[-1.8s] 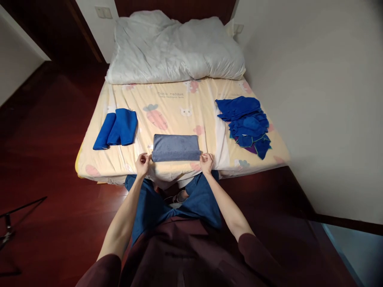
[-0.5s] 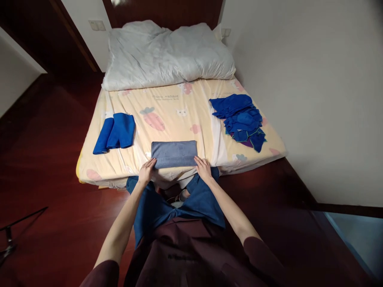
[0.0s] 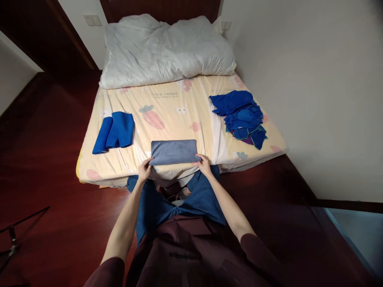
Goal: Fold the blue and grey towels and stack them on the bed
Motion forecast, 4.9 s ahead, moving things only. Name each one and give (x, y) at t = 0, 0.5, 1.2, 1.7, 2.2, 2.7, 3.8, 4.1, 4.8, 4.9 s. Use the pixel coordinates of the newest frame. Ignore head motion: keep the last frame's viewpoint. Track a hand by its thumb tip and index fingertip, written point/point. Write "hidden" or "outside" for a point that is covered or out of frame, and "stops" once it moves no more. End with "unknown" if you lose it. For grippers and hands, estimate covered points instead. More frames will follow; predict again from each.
left hand: (153, 163)/(153, 159) (151, 160)/(149, 159) (156, 160)/(151, 150) (160, 167)/(160, 155) (153, 167)/(159, 158) (153, 162)/(152, 156) (153, 157)/(150, 155) (153, 158)/(150, 155) (159, 161)/(165, 151) (158, 162)/(163, 152)
right hand: (199, 161)/(195, 155) (198, 156)/(197, 159) (197, 156)/(197, 147) (193, 164)/(190, 155) (196, 165)/(191, 157) (197, 160)/(196, 155) (195, 152)/(197, 155) (194, 152)/(197, 155) (187, 160)/(181, 151) (186, 161)/(183, 151)

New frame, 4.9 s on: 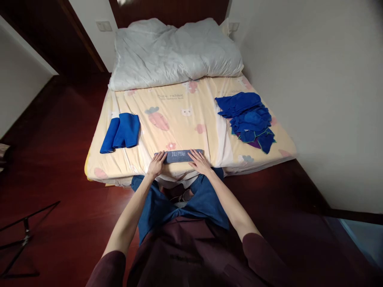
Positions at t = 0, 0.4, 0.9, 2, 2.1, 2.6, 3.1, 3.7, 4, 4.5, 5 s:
grey towel: (178, 155) (178, 156) (179, 155) (137, 139) (132, 137) (115, 139) (115, 137) (117, 134) stops
left hand: (162, 163)/(167, 153) (158, 167)/(153, 163) (163, 154)/(163, 157) (121, 132)/(121, 128) (114, 130)/(115, 125) (92, 133)/(93, 130) (87, 143)/(67, 134) (162, 200)/(170, 197) (158, 192)/(160, 191) (159, 190)/(161, 188) (161, 188)/(163, 189)
right hand: (190, 162)/(188, 152) (196, 158)/(192, 154) (194, 158)/(192, 151) (145, 159)/(146, 153) (137, 158)/(140, 152) (121, 157)/(125, 152) (126, 159)/(131, 144) (213, 166)/(213, 165) (240, 139)/(242, 136) (240, 106)/(246, 101) (244, 100)/(247, 96)

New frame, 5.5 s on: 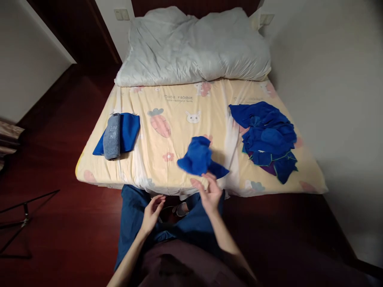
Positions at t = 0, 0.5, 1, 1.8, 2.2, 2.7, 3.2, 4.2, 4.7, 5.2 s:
blue towel: (200, 159) (184, 182) (168, 189) (168, 200) (168, 206) (174, 231) (169, 226) (140, 231) (161, 199) (168, 204)
left hand: (163, 202)/(164, 196) (167, 206)/(171, 202) (154, 208)/(159, 205) (152, 223)/(156, 210) (155, 246)/(165, 240) (137, 231)/(135, 232) (104, 226)/(105, 225) (33, 216)/(44, 206) (48, 177)/(53, 171) (36, 198)/(45, 187)
right hand: (200, 182)/(202, 176) (177, 220)/(172, 224) (167, 222)/(164, 212) (169, 239)/(159, 240) (166, 250)/(159, 255) (223, 244)/(214, 243) (248, 249)/(243, 239) (248, 248)/(258, 248) (303, 194)/(306, 187) (316, 217)/(321, 205)

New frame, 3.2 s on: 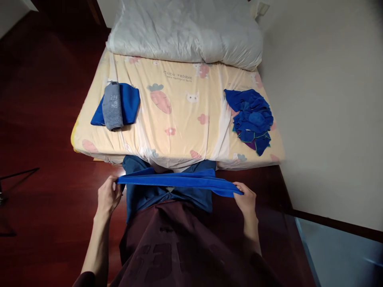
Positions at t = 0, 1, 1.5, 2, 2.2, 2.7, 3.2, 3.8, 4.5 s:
blue towel: (178, 180) (160, 178) (181, 150) (191, 149) (193, 155) (204, 106) (194, 123) (190, 139) (185, 137)
left hand: (119, 181)/(120, 181) (61, 159)/(67, 154) (77, 121)/(75, 119) (77, 133)/(76, 130) (81, 133)/(81, 132) (106, 64)/(107, 66) (129, 126)/(131, 125) (137, 150)/(137, 153) (156, 129)/(153, 122)
right hand: (237, 192)/(233, 187) (238, 189)/(244, 189) (279, 145)/(280, 143) (286, 155)/(288, 152) (292, 155)/(293, 153) (293, 106)/(293, 108) (248, 137)/(252, 137) (236, 154)/(237, 152) (210, 132)/(213, 126)

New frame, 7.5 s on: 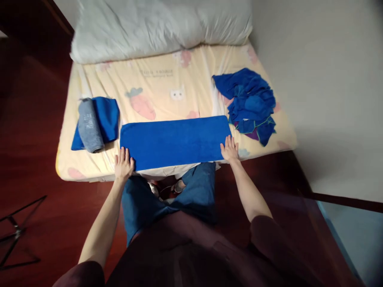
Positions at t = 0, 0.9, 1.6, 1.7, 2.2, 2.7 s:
left hand: (133, 158)/(128, 148) (140, 192)/(139, 184) (166, 194)/(169, 190) (170, 187)/(173, 184) (173, 123)/(174, 120) (175, 120)/(175, 120)
right hand: (221, 144)/(226, 137) (181, 170)/(180, 167) (181, 165)/(181, 166) (181, 164)/(180, 166) (182, 163)/(181, 166) (183, 161)/(181, 164)

